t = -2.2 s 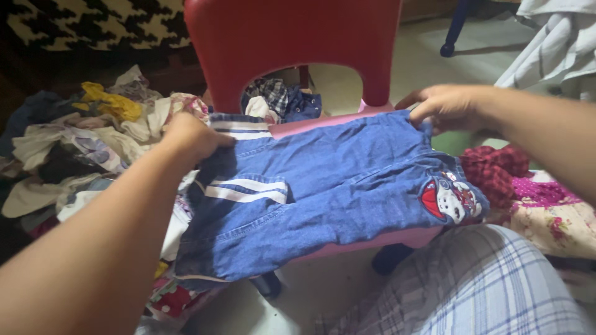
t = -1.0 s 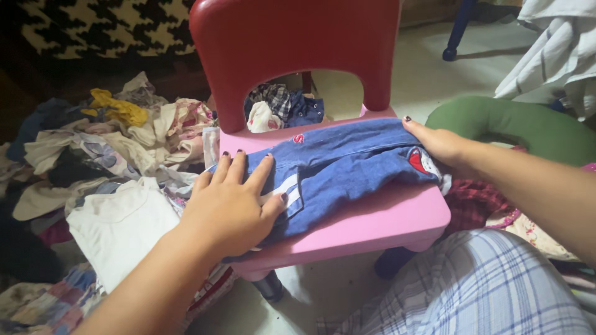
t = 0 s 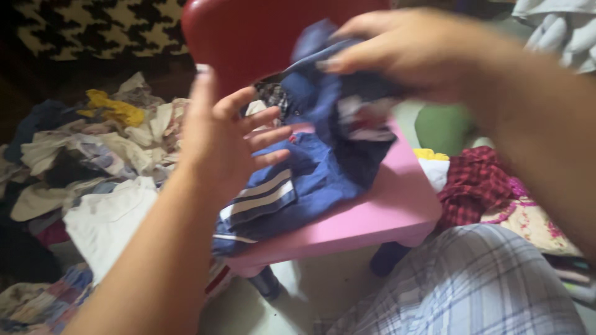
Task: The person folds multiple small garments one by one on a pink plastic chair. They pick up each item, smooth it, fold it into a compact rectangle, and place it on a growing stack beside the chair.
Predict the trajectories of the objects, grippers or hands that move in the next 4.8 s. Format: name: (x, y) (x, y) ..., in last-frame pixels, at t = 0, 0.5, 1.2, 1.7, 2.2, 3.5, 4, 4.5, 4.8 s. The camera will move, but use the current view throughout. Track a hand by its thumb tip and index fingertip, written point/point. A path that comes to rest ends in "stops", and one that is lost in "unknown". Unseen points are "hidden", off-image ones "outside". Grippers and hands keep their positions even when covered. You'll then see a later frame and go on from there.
blue denim baby romper: (321, 154) (266, 179) (266, 189) (285, 174) (209, 147) (269, 174) (272, 171) (268, 174) (272, 176)
folded bundle of plaid and peach clothes: (63, 290) (63, 290) (63, 290) (63, 290) (63, 290) (63, 290) (55, 305) (1, 289) outside
left hand: (222, 80)/(266, 93) (221, 124)/(214, 134) (279, 170)/(265, 137) (277, 169)/(260, 145) (156, 55)/(232, 88) (37, 255)/(1, 271) (90, 296)/(96, 303) (19, 271)/(33, 270) (68, 177)/(86, 175)
right hand: (342, 65)/(331, 64) (344, 179)/(320, 140) (290, 164)/(284, 132) (317, 136)/(313, 140) (277, 184)/(243, 153) (292, 142)/(288, 151) (300, 135)/(301, 148) (296, 141)/(295, 152) (295, 142)/(291, 152)

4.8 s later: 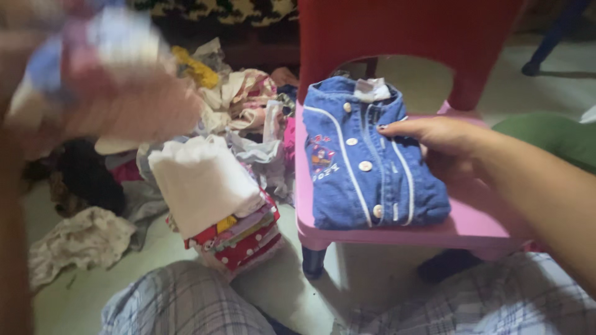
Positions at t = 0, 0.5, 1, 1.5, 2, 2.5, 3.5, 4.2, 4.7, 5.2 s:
blue denim baby romper: (371, 156) (376, 216) (377, 221) (387, 228) (387, 228) (371, 235) (139, 264) (159, 267) hidden hidden
folded bundle of plaid and peach clothes: (102, 79) (377, 139) (386, 138) (416, 152) (416, 152) (364, 152) (77, 219) (148, 222) stops
left hand: (168, 121)/(178, 123) (349, 113)/(354, 125) (360, 88)/(314, 79) (396, 100)/(383, 43) (373, 144)/(336, 93) (320, 132)/(329, 151) (90, 199)/(100, 196) (132, 219)/(113, 218) (145, 182)/(140, 182) (233, 127)/(227, 124)
right hand: (383, 130)/(371, 141) (394, 126)/(378, 138) (410, 114)/(386, 118) (428, 67)/(412, 61) (374, 136)/(371, 103) (380, 132)/(358, 141) (290, 77)/(290, 68) (300, 102)/(296, 98) (303, 110)/(298, 104) (311, 108)/(306, 101)

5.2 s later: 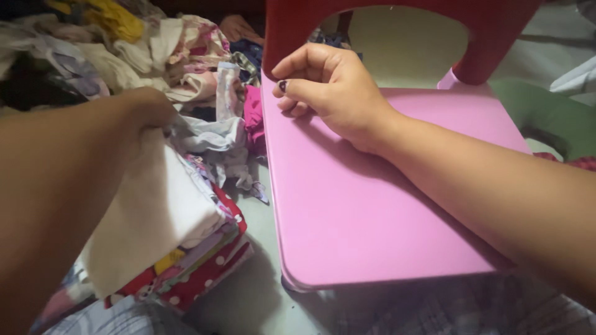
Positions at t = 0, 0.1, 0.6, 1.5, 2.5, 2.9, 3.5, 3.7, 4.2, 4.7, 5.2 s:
small cream garment: hidden hidden (218, 111) (285, 117) (286, 106) (400, 41) outside (335, 142) (336, 159) (315, 170) (316, 162)
left hand: (174, 106)/(164, 102) (176, 107)/(163, 104) (195, 12)/(194, 18) (245, 110)/(243, 115) (269, 51)/(248, 41) (346, 79)/(340, 81) (217, 60)/(224, 17) (223, 144)/(228, 119) (268, 208)/(266, 186) (212, 124)/(191, 114) (285, 122)/(271, 106)
right hand: (287, 87)/(278, 77) (286, 88)/(276, 78) (257, 95)/(256, 73) (295, 55)/(277, 45) (323, 27)/(292, 15) outside outside (427, 95)/(407, 102) (380, 170)/(351, 165) (363, 88)/(358, 71) (336, 85)/(336, 78)

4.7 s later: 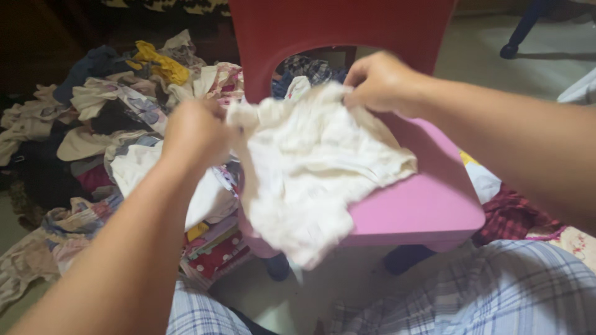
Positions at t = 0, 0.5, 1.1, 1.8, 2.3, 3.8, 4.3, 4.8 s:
small cream garment: (312, 167) (312, 161) (303, 162) (298, 160) (293, 155) (311, 159) stops
left hand: (237, 132)/(224, 126) (288, 131)/(279, 120) (240, 144)/(255, 134) (242, 125)/(228, 135) (259, 147)/(263, 131) (307, 152)/(290, 147) (309, 147)/(270, 145) (310, 152)/(273, 148)
right hand: (348, 106)/(347, 93) (326, 104)/(327, 99) (328, 114)/(336, 91) (318, 103)/(326, 98) (345, 128)/(339, 116) (312, 140)/(311, 116) (315, 141)/(314, 118) (314, 142)/(316, 122)

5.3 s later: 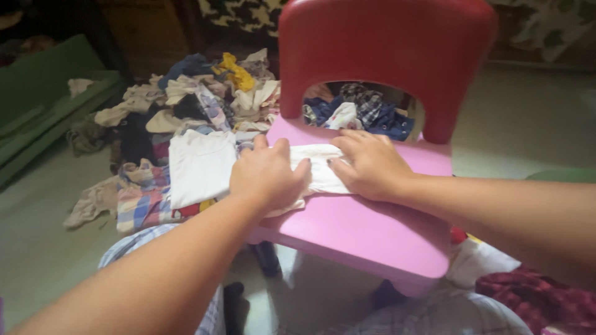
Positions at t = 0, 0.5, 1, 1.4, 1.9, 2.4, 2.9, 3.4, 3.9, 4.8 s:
small cream garment: (315, 170) (318, 174) (300, 188) (309, 185) (306, 167) (304, 166) (312, 165) (354, 149) (498, 155) (454, 199)
left hand: (305, 163)/(280, 151) (306, 167)/(282, 152) (308, 163)/(278, 122) (312, 160)/(279, 127) (308, 152)/(279, 122) (303, 148)/(279, 122) (295, 144)/(290, 122) (313, 133)/(303, 117) (314, 148)/(310, 132) (318, 145)/(307, 136)
right hand: (333, 163)/(334, 143) (334, 171)/(341, 142) (330, 151)/(343, 125) (322, 144)/(332, 129) (327, 141)/(335, 124) (329, 140)/(337, 125) (335, 150)/(337, 112) (360, 127)/(350, 125) (525, 144)/(502, 137) (461, 212)/(458, 219)

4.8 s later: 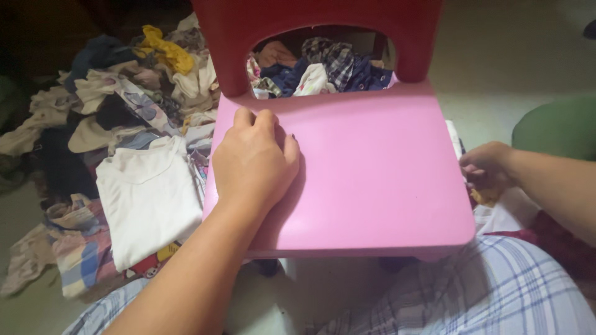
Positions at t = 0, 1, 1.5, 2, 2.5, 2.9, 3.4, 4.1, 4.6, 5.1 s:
white garment with purple print: hidden (220, 149) (222, 150) (184, 89) (292, 137) (303, 184) (317, 126) (281, 140) (255, 161) outside
left hand: (289, 138)/(272, 128) (197, 121)/(202, 109) (224, 149)/(220, 144) outside (274, 79)/(308, 89) (281, 93)/(290, 79) (252, 120)/(257, 121) (193, 45)/(207, 14) (111, 66)/(138, 36) (56, 7)/outside
right hand: (459, 163)/(456, 171) (281, 103)/(295, 87) (276, 110)/(289, 105) (241, 106)/(256, 55) (305, 54)/(264, 61) (327, 85)/(292, 108) (362, 97)/(329, 82) (328, 119)/(287, 85) (397, 118)/(363, 112) (446, 29)/outside

